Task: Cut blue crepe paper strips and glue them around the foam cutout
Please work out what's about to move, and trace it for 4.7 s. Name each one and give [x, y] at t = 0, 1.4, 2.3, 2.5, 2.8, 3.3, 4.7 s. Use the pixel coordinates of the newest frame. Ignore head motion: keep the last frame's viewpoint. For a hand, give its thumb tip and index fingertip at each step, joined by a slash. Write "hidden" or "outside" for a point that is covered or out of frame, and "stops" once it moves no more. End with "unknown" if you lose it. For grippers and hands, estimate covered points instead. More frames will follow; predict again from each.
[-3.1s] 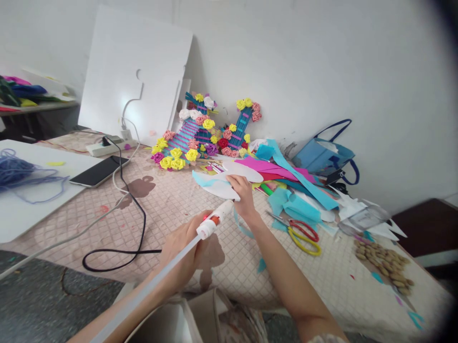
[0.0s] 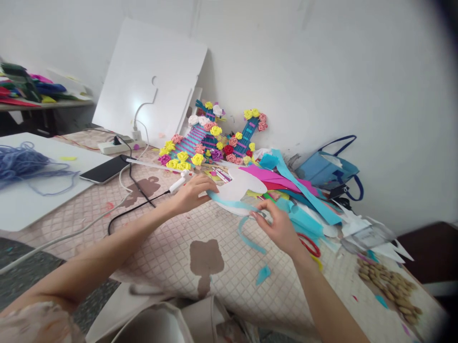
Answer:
narrow blue crepe paper strip: [243, 219] [230, 223] [236, 214] [236, 216] [235, 215] [236, 213] [246, 212]
right hand: [255, 214]/[256, 213] [241, 215]/[223, 218] [238, 220]/[240, 230] [235, 221]/[238, 232] [237, 220]/[240, 232] [241, 218]/[244, 228] [254, 214]/[256, 220]

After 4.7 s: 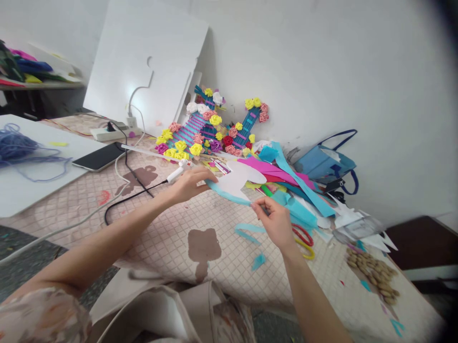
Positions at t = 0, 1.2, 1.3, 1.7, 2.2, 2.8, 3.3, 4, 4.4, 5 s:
narrow blue crepe paper strip: [244, 202] [244, 201] [244, 201] [240, 200] [239, 200] [239, 203] [228, 197] [221, 192] [235, 206] [233, 211]
left hand: [214, 186]/[217, 184] [212, 185]/[215, 183] [212, 185]/[215, 183] [213, 185]/[215, 182] [214, 186]/[217, 183] [214, 187]/[217, 183] [215, 187]/[219, 182] [213, 187]/[218, 183] [214, 189]/[218, 186] [206, 194]/[217, 175]
right hand: [253, 204]/[254, 210] [254, 199]/[250, 199] [260, 196]/[253, 193] [242, 201]/[250, 182] [230, 198]/[238, 177] [244, 207]/[249, 183] [227, 208]/[217, 200] [217, 207]/[210, 193] [249, 192]/[249, 180] [238, 185]/[239, 191]

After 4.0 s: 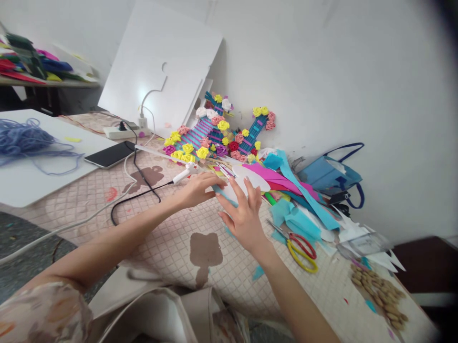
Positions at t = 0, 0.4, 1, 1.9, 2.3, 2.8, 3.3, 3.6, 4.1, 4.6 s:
white foam cutout: [241, 181] [242, 184] [246, 183] [267, 181] [269, 181] [267, 183] [257, 186] [257, 187] [253, 188] [260, 187]
narrow blue crepe paper strip: [226, 197] [240, 212] [237, 217] [228, 223] [229, 223] [229, 224] [231, 219] stops
left hand: [218, 191]/[224, 188] [220, 193]/[224, 190] [211, 198]/[223, 180] [219, 190]/[213, 194] [228, 179]/[221, 181] [222, 176]/[221, 182] [225, 183]/[222, 190] [220, 173]/[223, 184] [221, 175]/[224, 183] [227, 184]/[224, 193]
right hand: [221, 211]/[215, 197] [255, 198]/[255, 187] [244, 191]/[244, 196] [250, 193]/[249, 199] [253, 193]/[253, 201] [255, 192]/[254, 199] [252, 193]/[251, 202] [253, 194]/[255, 203] [249, 196]/[247, 202] [255, 193]/[255, 200]

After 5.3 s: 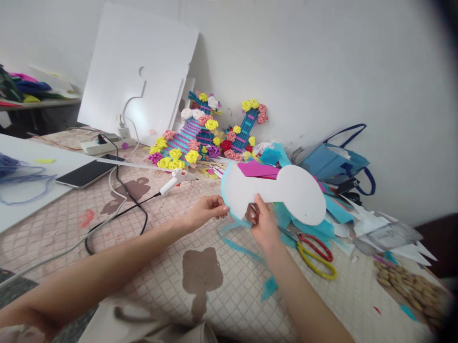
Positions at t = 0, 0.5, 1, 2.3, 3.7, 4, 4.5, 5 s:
white foam cutout: [265, 190] [271, 193] [271, 192] [262, 197] [257, 200] stops
narrow blue crepe paper strip: [225, 230] [225, 228] [225, 227] [223, 223] [221, 221] [221, 221] [223, 222] [237, 213]
left hand: [231, 209]/[224, 212] [233, 210]/[224, 210] [231, 207]/[224, 209] [224, 198]/[217, 184] [216, 196]/[217, 176] [218, 197]/[222, 187] [218, 195]/[221, 185] [214, 191]/[218, 182]
right hand: [256, 194]/[257, 204] [258, 195]/[256, 200] [258, 195]/[255, 200] [258, 195]/[251, 199] [252, 198]/[244, 200] [253, 196]/[243, 199] [224, 211]/[223, 208] [249, 228]/[247, 237]

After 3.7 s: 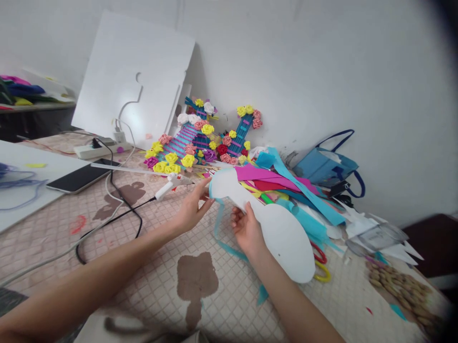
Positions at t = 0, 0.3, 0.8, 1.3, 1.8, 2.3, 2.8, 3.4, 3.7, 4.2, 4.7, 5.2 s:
white foam cutout: [252, 204] [252, 204] [250, 205] [250, 206] [246, 202] [244, 202] [230, 185] [226, 183] [225, 183] [225, 184] [246, 200] [248, 204]
narrow blue crepe paper strip: [217, 225] [217, 225] [219, 226] [232, 217] [253, 210] [245, 219] [217, 200] [217, 196] [216, 196] [214, 196] [249, 204] [246, 205]
left hand: [212, 200]/[212, 180] [214, 201]/[217, 191] [213, 199]/[216, 189] [210, 195]/[213, 186] [210, 195]/[212, 185] [211, 197]/[212, 184] [211, 197]/[212, 185] [210, 197]/[212, 186] [211, 198]/[212, 188] [211, 197]/[212, 189] [210, 193]/[200, 170] [213, 196]/[210, 181]
right hand: [247, 201]/[240, 203] [248, 200]/[238, 203] [219, 215]/[218, 212] [243, 231]/[241, 241] [291, 211]/[296, 217] [267, 195]/[269, 194] [218, 205]/[222, 207] [222, 198]/[228, 200] [223, 197]/[230, 198] [224, 196]/[227, 184] [226, 186]/[232, 174] [224, 186]/[230, 174]

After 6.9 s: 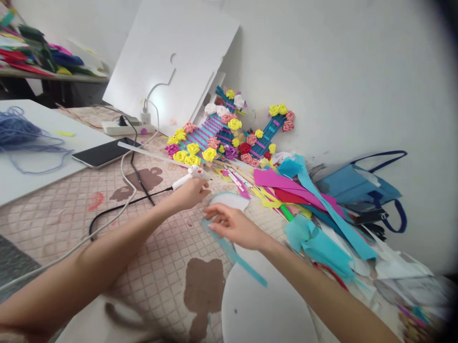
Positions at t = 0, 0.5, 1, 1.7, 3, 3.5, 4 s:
white hot glue gun: [190, 175] [190, 174] [190, 174] [214, 172] [236, 215] [223, 224] [221, 222]
white foam cutout: [243, 249] [237, 238] stops
narrow blue crepe paper strip: [224, 246] [207, 245] [207, 245] [207, 245] [201, 242] [194, 239] [192, 238]
left hand: [209, 192]/[209, 190] [183, 190]/[181, 186] [190, 184]/[187, 184] [211, 189]/[213, 188] [200, 213]/[198, 216] [204, 210]/[210, 201] [203, 202]/[210, 201]
right hand: [209, 227]/[204, 214] [221, 230]/[209, 224] [228, 220]/[223, 219] [221, 195]/[219, 192] [244, 228]/[241, 224] [237, 234]/[235, 232] [235, 231]/[232, 229]

